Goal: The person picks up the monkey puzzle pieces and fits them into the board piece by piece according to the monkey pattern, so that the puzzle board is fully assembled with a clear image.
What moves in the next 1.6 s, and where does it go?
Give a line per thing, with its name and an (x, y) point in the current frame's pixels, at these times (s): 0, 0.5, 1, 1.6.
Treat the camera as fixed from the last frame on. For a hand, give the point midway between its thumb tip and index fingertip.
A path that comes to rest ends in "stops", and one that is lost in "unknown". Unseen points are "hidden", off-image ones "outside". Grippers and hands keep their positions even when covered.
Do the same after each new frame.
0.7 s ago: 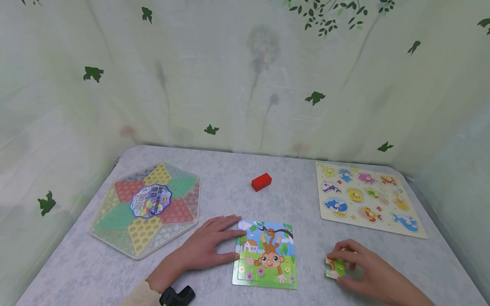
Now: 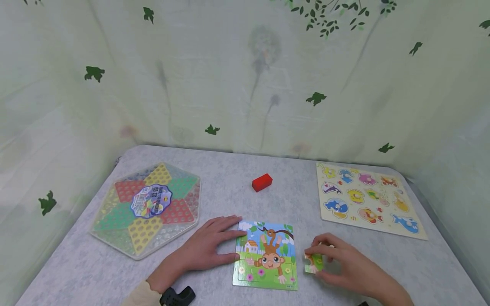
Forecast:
green monkey jigsaw piece: (314, 263) (302, 265) (291, 268) hidden
right hand: (301, 264) (290, 267) (279, 269) unknown

